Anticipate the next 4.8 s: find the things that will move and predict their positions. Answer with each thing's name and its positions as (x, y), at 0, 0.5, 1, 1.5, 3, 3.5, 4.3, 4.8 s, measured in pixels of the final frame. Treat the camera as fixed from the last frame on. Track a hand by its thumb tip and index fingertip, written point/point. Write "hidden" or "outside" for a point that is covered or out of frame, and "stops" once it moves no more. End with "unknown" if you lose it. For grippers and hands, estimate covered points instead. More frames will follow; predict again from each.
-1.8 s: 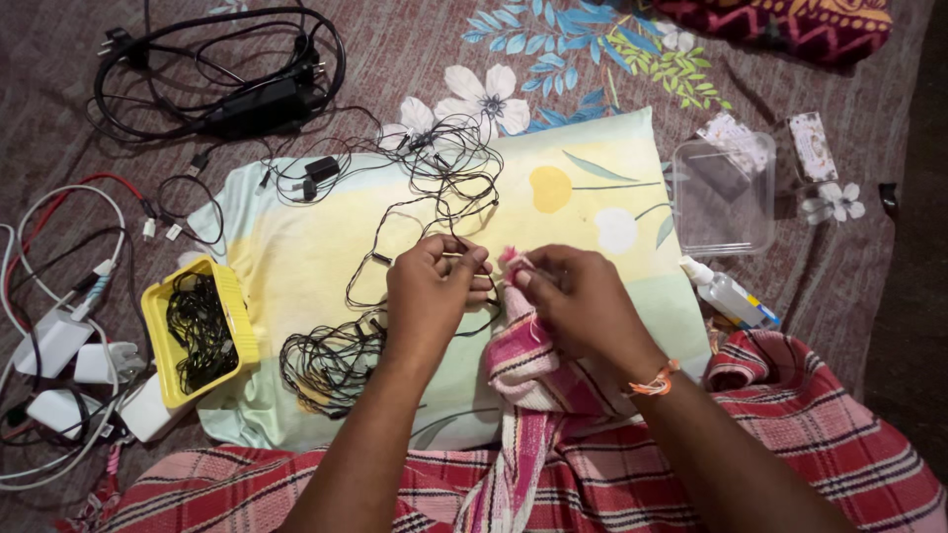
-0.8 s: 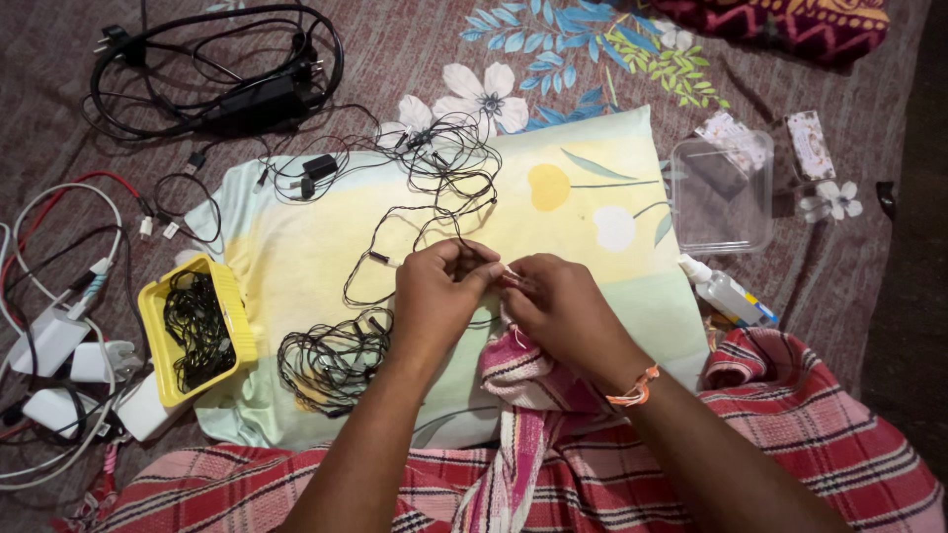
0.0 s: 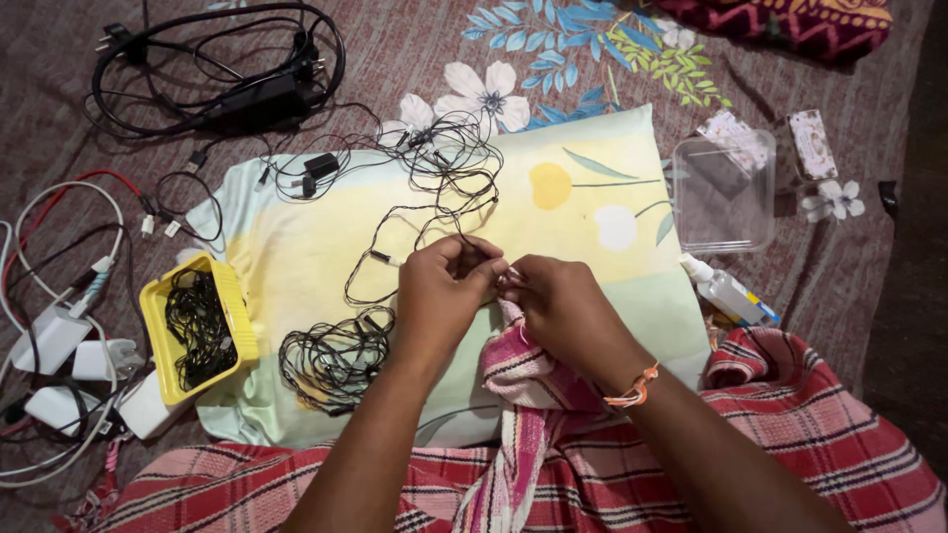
left hand: (499, 263)/(500, 259) (510, 277)/(519, 263) (480, 253)/(491, 240) (489, 269)/(497, 248) (501, 274)/(495, 243) (502, 279)/(496, 244) (505, 272)/(498, 245) (511, 276)/(507, 247)
right hand: (518, 296)/(515, 287) (528, 271)/(529, 266) (546, 255)/(554, 238) (516, 263)/(511, 256) (522, 279)/(516, 254) (522, 287)/(522, 273) (523, 275)/(521, 265) (526, 276)/(516, 267)

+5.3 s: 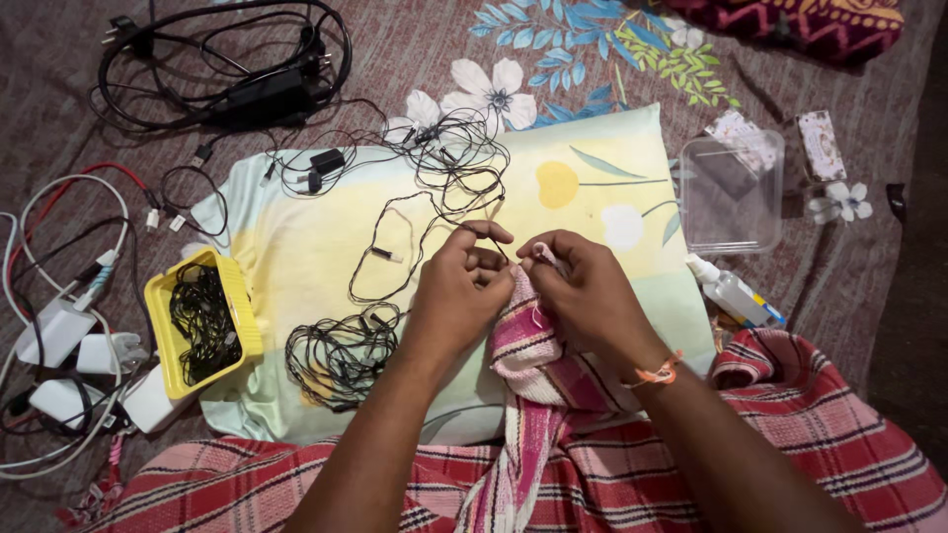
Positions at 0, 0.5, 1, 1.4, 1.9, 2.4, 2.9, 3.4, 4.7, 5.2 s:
left hand: (513, 272)/(508, 246) (496, 252)/(482, 220) (508, 256)/(502, 226) (520, 266)/(514, 238) (503, 251)/(500, 235) (499, 254)/(498, 243) (495, 253)/(498, 241) (503, 260)/(504, 242) (507, 260)/(493, 222) (505, 259)/(491, 228)
right hand: (529, 267)/(520, 259) (541, 249)/(539, 235) (522, 269)/(518, 255) (524, 268)/(536, 250) (511, 272)/(510, 250) (510, 275)/(508, 268) (505, 288)/(505, 289) (509, 275)/(517, 264) (505, 290)/(509, 297) (506, 278)/(510, 281)

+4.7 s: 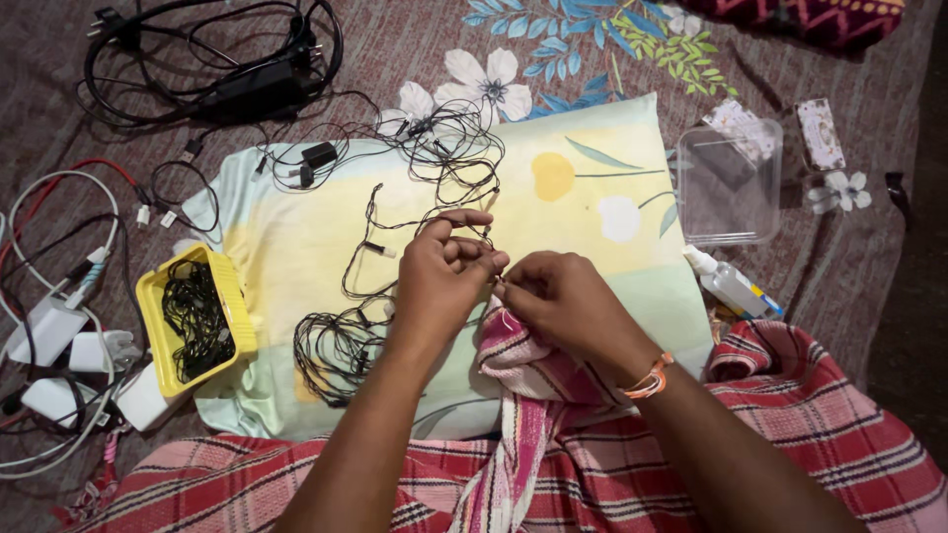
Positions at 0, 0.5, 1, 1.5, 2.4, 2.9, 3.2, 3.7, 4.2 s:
left hand: (502, 261)/(489, 222) (500, 259)/(487, 229) (502, 263)/(487, 229) (501, 262)/(486, 229) (508, 255)/(501, 250) (504, 261)/(504, 263) stops
right hand: (500, 291)/(505, 298) (501, 278)/(505, 282) (499, 281)/(506, 285) (497, 301)/(512, 318) (507, 278)/(513, 277) (507, 280)/(509, 280) (507, 280)/(506, 279) (507, 281)/(506, 283) (502, 285)/(503, 289)

